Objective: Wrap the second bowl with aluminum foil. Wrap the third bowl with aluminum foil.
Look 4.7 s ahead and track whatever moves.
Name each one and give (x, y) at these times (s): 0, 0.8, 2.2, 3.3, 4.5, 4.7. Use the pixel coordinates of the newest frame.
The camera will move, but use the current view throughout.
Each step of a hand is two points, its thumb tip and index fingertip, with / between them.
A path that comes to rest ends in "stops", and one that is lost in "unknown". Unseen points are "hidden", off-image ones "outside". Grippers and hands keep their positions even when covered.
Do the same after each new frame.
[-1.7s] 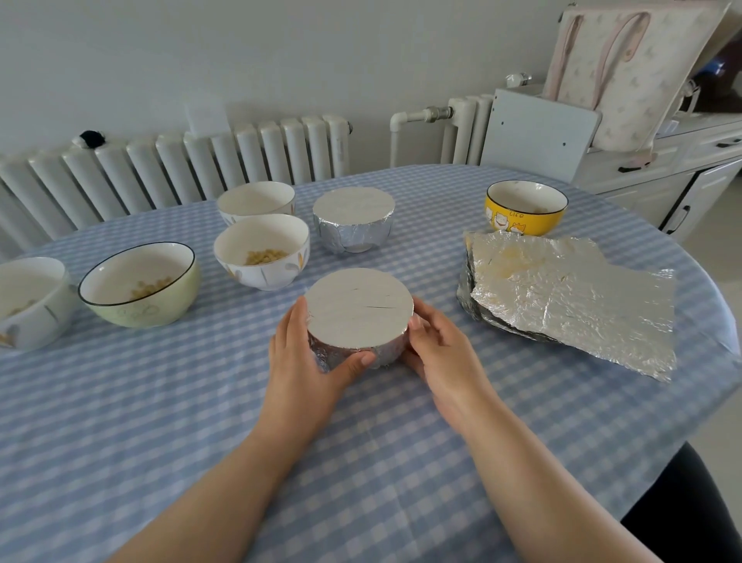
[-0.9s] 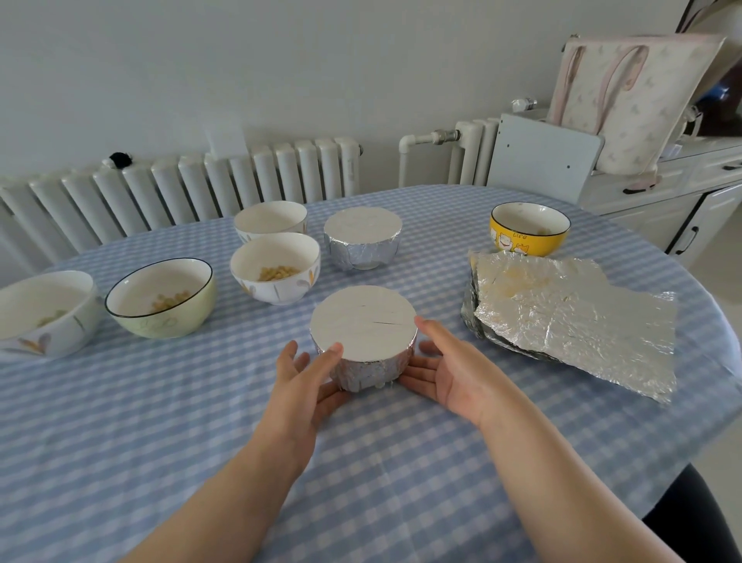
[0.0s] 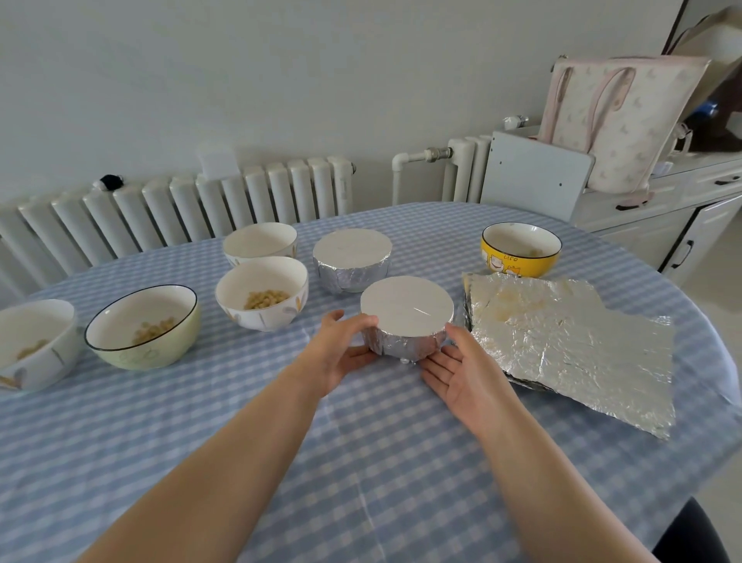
foil-covered bowl: (407, 316) (421, 303) (421, 302) (421, 302) (436, 260) (434, 255)
yellow cartoon bowl: (521, 251) (521, 251) (511, 229) (349, 370) (352, 369) (362, 363)
left hand: (380, 321)/(349, 311) (375, 278)/(385, 285) (368, 297)/(351, 288) (299, 349)/(326, 348) (301, 339)/(335, 345) (309, 337)/(343, 340)
right hand: (438, 324)/(428, 333) (417, 329)/(404, 325) (515, 234)/(516, 244) (420, 326)/(407, 336) (428, 268)/(424, 276) (427, 254)/(424, 268)

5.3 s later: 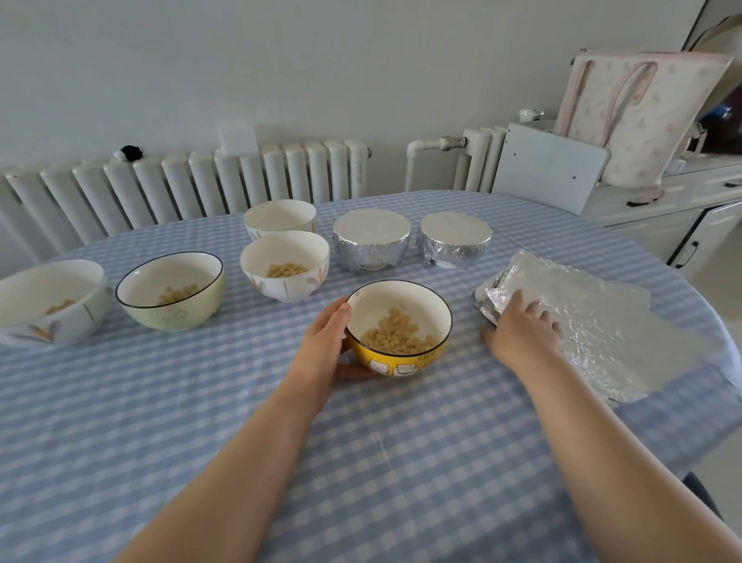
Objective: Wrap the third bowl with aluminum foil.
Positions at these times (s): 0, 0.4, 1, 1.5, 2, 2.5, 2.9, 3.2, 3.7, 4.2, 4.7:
yellow cartoon bowl: (398, 329) (396, 343) (376, 368) (388, 391) hidden hidden hidden hidden hidden hidden hidden
aluminum foil sheet: (597, 325) (580, 325) (424, 307) (404, 327) (404, 333) (392, 336) (396, 336) (407, 330) (409, 331) (413, 324) (417, 329)
left hand: (353, 305)/(371, 298) (348, 310)/(373, 301) (291, 278)/(349, 290) (317, 318)/(337, 315) (355, 294)/(369, 265) (375, 328)/(382, 287) (389, 333)/(389, 292) (400, 341)/(399, 293) (403, 355)/(386, 292) (406, 362)/(380, 285) (418, 329)/(397, 269)
right hand: (485, 327)/(524, 292) (492, 339)/(508, 311) (392, 354)/(375, 333) (374, 318)/(370, 290) (362, 331)/(352, 303) (388, 325)/(380, 289) (395, 320)/(394, 283) (378, 335)/(385, 271) (389, 370)/(388, 284) (396, 376)/(390, 277) (389, 377)/(385, 278)

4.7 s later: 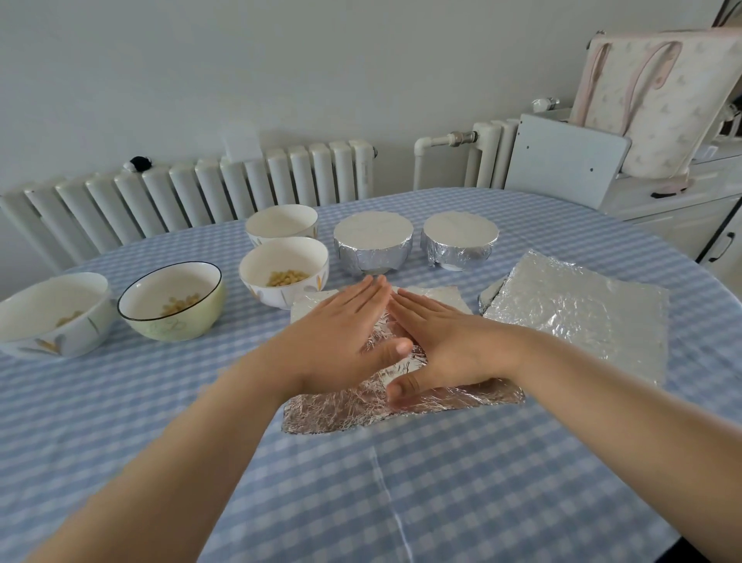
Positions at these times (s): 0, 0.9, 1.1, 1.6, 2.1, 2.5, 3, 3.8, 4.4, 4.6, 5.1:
left hand: (408, 344)/(392, 278) (393, 348)/(390, 292) (394, 348)/(389, 291) (396, 351)/(389, 292) (402, 349)/(392, 301) (392, 392)/(387, 308) (391, 402)/(355, 305) (393, 349)/(388, 298) (383, 339)/(391, 301) (382, 338)/(392, 302) (401, 347)/(396, 299)
right hand: (380, 393)/(380, 287) (394, 317)/(379, 282) (402, 305)/(386, 286) (417, 298)/(398, 318) (376, 390)/(381, 294) (392, 419)/(388, 300) (388, 408)/(397, 311) (391, 405)/(404, 317) (430, 319)/(411, 303) (434, 315)/(413, 306) (448, 337)/(429, 324)

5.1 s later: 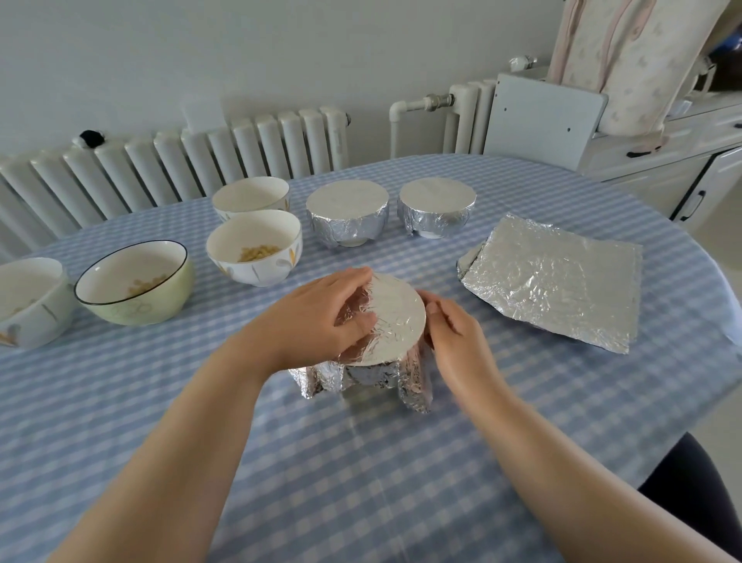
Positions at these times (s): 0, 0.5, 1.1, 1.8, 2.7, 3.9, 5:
left hand: (377, 314)/(371, 268) (397, 315)/(393, 270) (389, 298)/(370, 267) (393, 299)/(372, 268) (391, 295)/(373, 269) (385, 298)/(372, 270) (385, 296)/(375, 269)
right hand: (425, 303)/(405, 291) (439, 303)/(419, 301) (407, 280)/(411, 304) (410, 286)/(408, 302) (397, 299)/(394, 296) (418, 299)/(411, 309) (419, 285)/(419, 305)

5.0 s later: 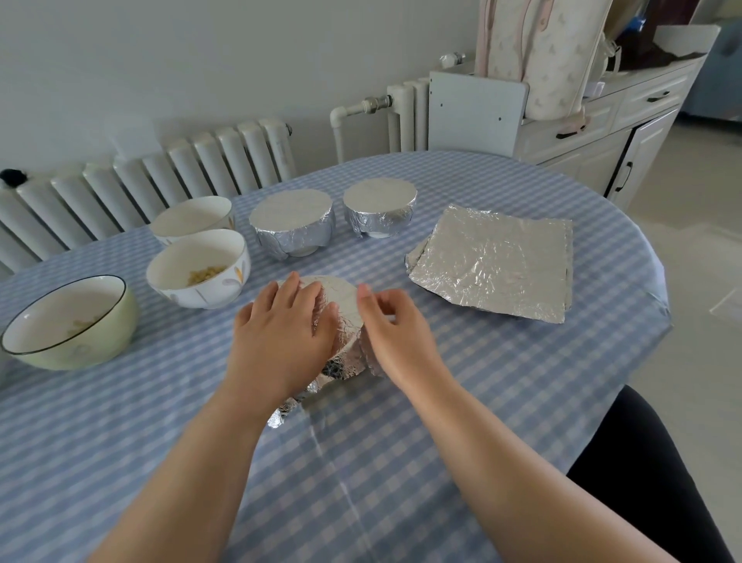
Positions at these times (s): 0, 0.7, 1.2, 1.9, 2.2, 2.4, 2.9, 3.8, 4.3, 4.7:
left hand: (329, 301)/(320, 275) (309, 330)/(285, 288) (324, 378)/(281, 282) (329, 382)/(286, 280) (329, 381)/(285, 281) (330, 381)/(285, 282) (329, 379)/(286, 284) (331, 380)/(288, 283) (331, 379)/(287, 281) (335, 374)/(283, 282)
right hand: (360, 286)/(364, 305) (349, 293)/(350, 307) (353, 297)/(362, 325) (365, 301)/(360, 321) (365, 302)/(362, 321) (364, 305)/(361, 317) (363, 307)/(357, 312) (361, 308)/(359, 344) (355, 313)/(351, 346) (345, 312)/(336, 330)

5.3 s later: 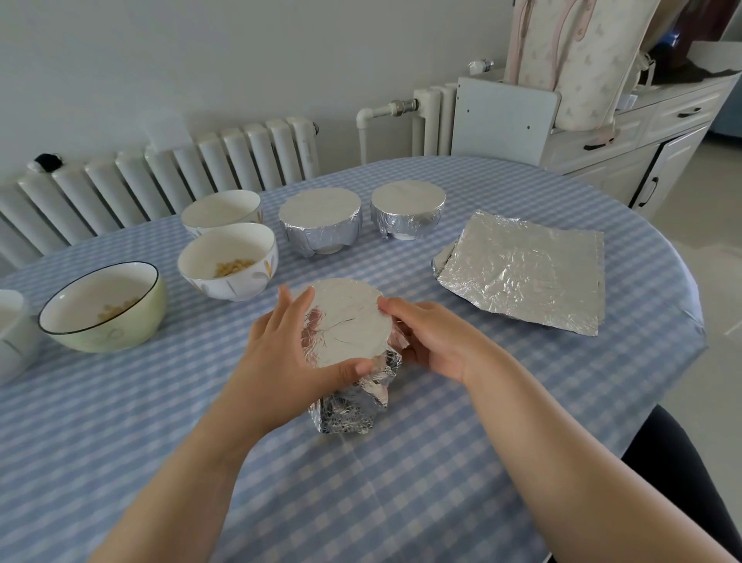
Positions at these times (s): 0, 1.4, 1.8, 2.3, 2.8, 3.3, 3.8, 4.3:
left hand: (373, 369)/(313, 280) (351, 324)/(343, 278) (380, 322)/(379, 278) (378, 352)/(372, 278) (391, 339)/(355, 278) (393, 339)/(369, 278) (390, 337)/(377, 280) (391, 336)/(377, 280)
right hand: (371, 302)/(367, 322) (375, 307)/(374, 284) (373, 310)/(372, 280) (393, 315)/(383, 311) (387, 305)/(390, 323) (380, 293)/(390, 320) (388, 302)/(385, 320) (380, 314)/(378, 312)

